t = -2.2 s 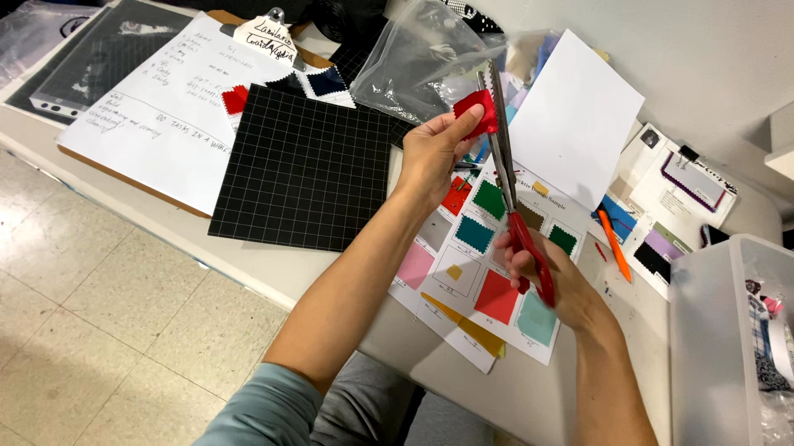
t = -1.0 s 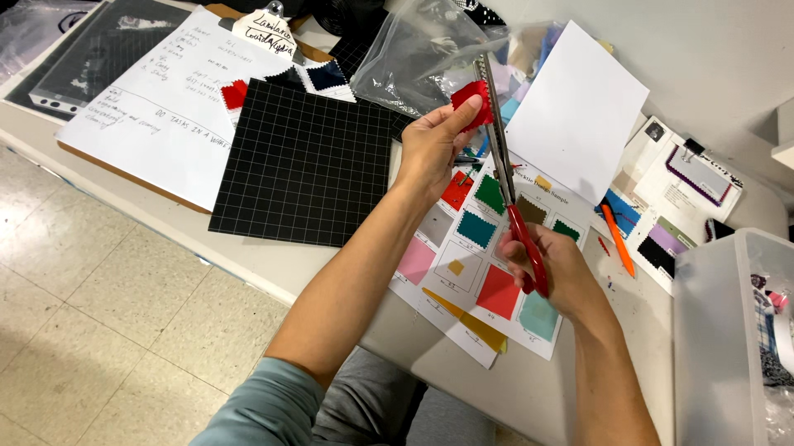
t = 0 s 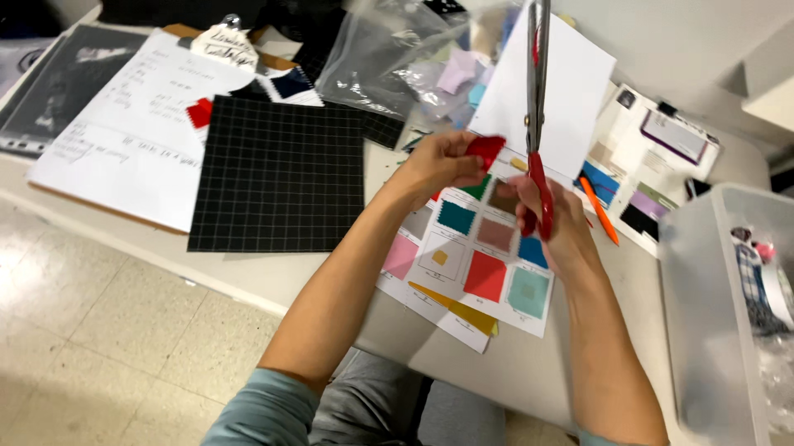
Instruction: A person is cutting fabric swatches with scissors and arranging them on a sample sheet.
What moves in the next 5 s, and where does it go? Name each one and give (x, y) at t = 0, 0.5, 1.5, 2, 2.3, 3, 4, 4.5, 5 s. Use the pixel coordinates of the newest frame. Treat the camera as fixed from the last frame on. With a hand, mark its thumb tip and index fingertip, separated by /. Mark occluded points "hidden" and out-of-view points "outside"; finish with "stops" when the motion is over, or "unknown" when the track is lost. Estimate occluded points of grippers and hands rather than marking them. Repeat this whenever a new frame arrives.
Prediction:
red-handled pinking shears: (535, 130) (568, 136) (477, 172) (476, 175) (475, 175) (476, 175) (523, 142) (571, 132) (579, 132)
red satin fabric swatch: (485, 151) (510, 192) (428, 100) (428, 105) (425, 106) (426, 106) (452, 114) (515, 186) (521, 185)
left hand: (485, 164)/(489, 146) (507, 208)/(510, 190) (425, 90)/(425, 97) (424, 97)/(423, 106) (425, 96)/(424, 107) (425, 97)/(423, 107) (460, 125)/(453, 109) (512, 187)/(508, 178) (513, 166)/(513, 176)
right hand: (519, 177)/(512, 186) (516, 187)/(533, 177) (494, 213)/(479, 229) (487, 220)/(478, 230) (482, 221)/(479, 227) (491, 223)/(481, 227) (521, 192)/(511, 194) (519, 191)/(533, 172) (526, 189)/(537, 172)

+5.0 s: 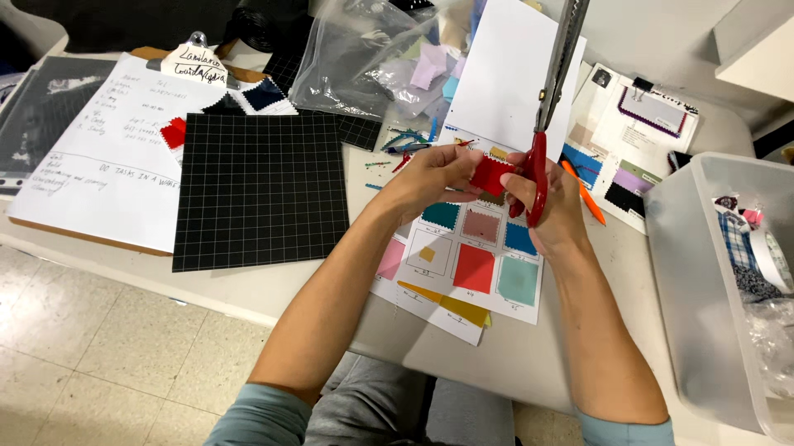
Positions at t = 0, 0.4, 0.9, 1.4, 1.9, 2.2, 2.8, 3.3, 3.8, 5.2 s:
red-handled pinking shears: (543, 116) (548, 118) (561, 116) (541, 120) (476, 153) (455, 170) (446, 173) (444, 173) (444, 172) (536, 115)
red satin fabric swatch: (494, 175) (495, 172) (500, 166) (490, 159) (403, 101) (392, 93) (390, 94) (389, 93) (386, 92) (475, 171)
left hand: (483, 156)/(486, 166) (480, 161)/(490, 169) (494, 171)/(494, 168) (489, 151)/(486, 157) (397, 90)/(405, 96) (387, 85)/(396, 94) (385, 87)/(392, 92) (381, 84)/(390, 91) (379, 84)/(386, 91) (481, 178)/(476, 162)
right hand: (497, 178)/(508, 159) (499, 177)/(509, 158) (508, 172)/(517, 156) (493, 179)/(504, 164) (484, 208)/(471, 199) (470, 216)/(461, 223) (458, 220)/(458, 225) (456, 222)/(456, 226) (462, 220)/(452, 229) (490, 169)/(502, 153)

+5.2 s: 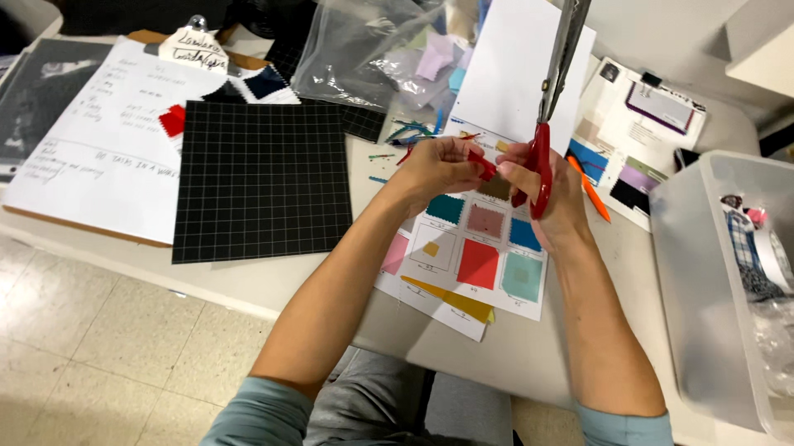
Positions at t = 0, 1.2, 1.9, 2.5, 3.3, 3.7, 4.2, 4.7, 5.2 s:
red-handled pinking shears: (547, 108) (624, 215) stops
red satin fabric swatch: (481, 165) (468, 200) (449, 243) (435, 251) (439, 238) (431, 247) (428, 248) (397, 196) (408, 177)
left hand: (488, 172)/(483, 156) (463, 200)/(464, 185) (439, 242)/(441, 222) (388, 223)/(408, 218) (389, 258)/(374, 231) (411, 276)/(413, 256) (404, 276)/(397, 265) (354, 233)/(346, 216) (389, 218)/(294, 135)
right hand: (498, 163)/(510, 147) (589, 248)/(626, 251) (462, 242)/(472, 232) (444, 252)/(439, 240) (448, 246)/(443, 230) (438, 256)/(436, 238) (437, 257)/(433, 238) (396, 195)/(388, 157) (408, 176)/(435, 138)

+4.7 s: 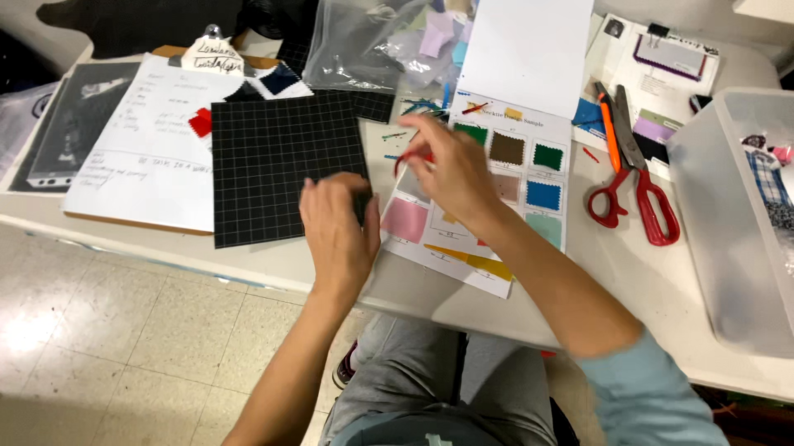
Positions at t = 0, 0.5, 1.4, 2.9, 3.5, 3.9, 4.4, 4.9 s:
red satin fabric swatch: (411, 161) (419, 144) (489, 181) (450, 212) stops
left hand: (374, 201)/(366, 183) (405, 182)/(311, 112) (458, 251)/(457, 206) (462, 253)/(441, 211) (472, 252)/(444, 207) stops
right hand: (410, 161)/(398, 124) (420, 142)/(441, 104) (488, 186)/(499, 156) (453, 213)/(460, 198) (452, 213)/(459, 200) (451, 213)/(460, 200) (462, 214)/(466, 199) (465, 210)/(467, 194)

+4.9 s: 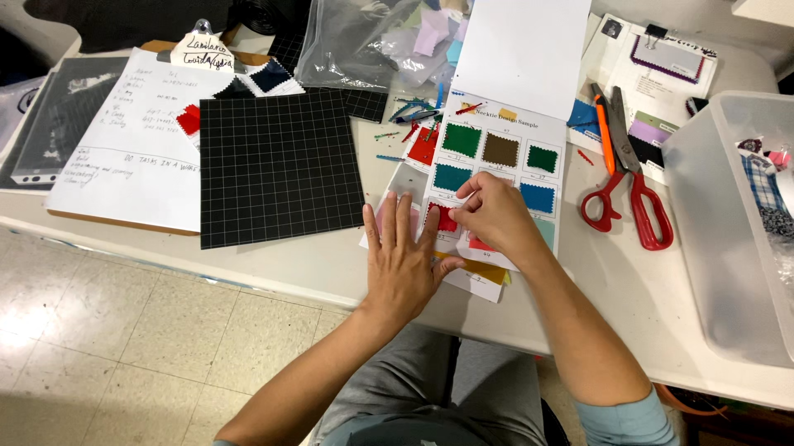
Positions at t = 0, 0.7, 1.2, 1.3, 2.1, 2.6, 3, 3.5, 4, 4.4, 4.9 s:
coral fabric swatch: (480, 244) (480, 244) (480, 244) (480, 244) (480, 244) (480, 244) (480, 244) (480, 244) (480, 244) (501, 246) (577, 227)
left hand: (468, 259)/(434, 215) (477, 264)/(438, 215) (484, 262)/(449, 217) (483, 265)/(453, 218) (448, 252)/(436, 231) (447, 248)/(444, 229) (440, 236)/(437, 210) (479, 255)/(464, 216) (474, 217)/(485, 188) stops
right hand: (457, 214)/(460, 197) (469, 210)/(473, 192) (463, 213)/(464, 201) (467, 212)/(465, 201) (464, 214)/(471, 196) (463, 216)/(471, 198) (477, 193)/(475, 187) (512, 220)/(509, 207) (486, 219)/(484, 216) (497, 238)/(501, 244) (590, 213)/(591, 206)

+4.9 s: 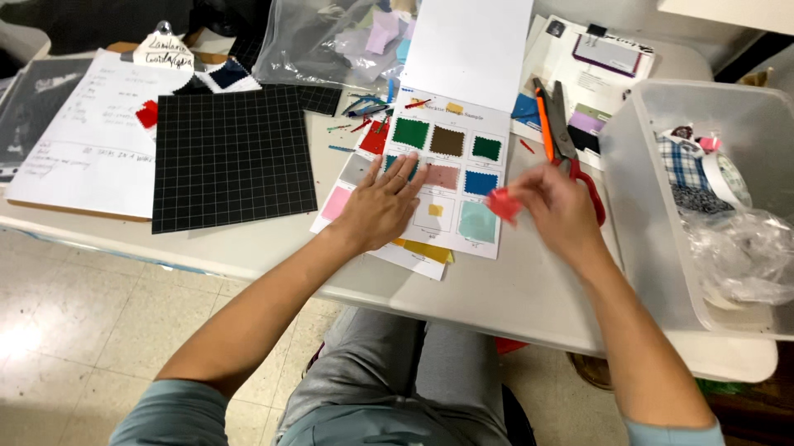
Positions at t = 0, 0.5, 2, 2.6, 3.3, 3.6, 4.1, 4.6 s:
coral fabric swatch: (502, 204) (481, 223) (481, 220) (480, 218) (481, 223) (481, 222) (480, 224) (478, 233)
left hand: (414, 200)/(426, 170) (450, 234)/(459, 229) (462, 245)/(477, 241) (461, 246)/(481, 239) (457, 248)/(482, 243) (457, 247)/(480, 243) (451, 245)/(482, 243) (452, 231)/(468, 206)
right hand: (513, 191)/(514, 185) (479, 222)/(475, 208) (494, 205)/(486, 189) (480, 211)/(476, 201) (475, 215)/(471, 211) (471, 209)/(469, 203) (474, 216)/(468, 214) (486, 217)/(483, 229)

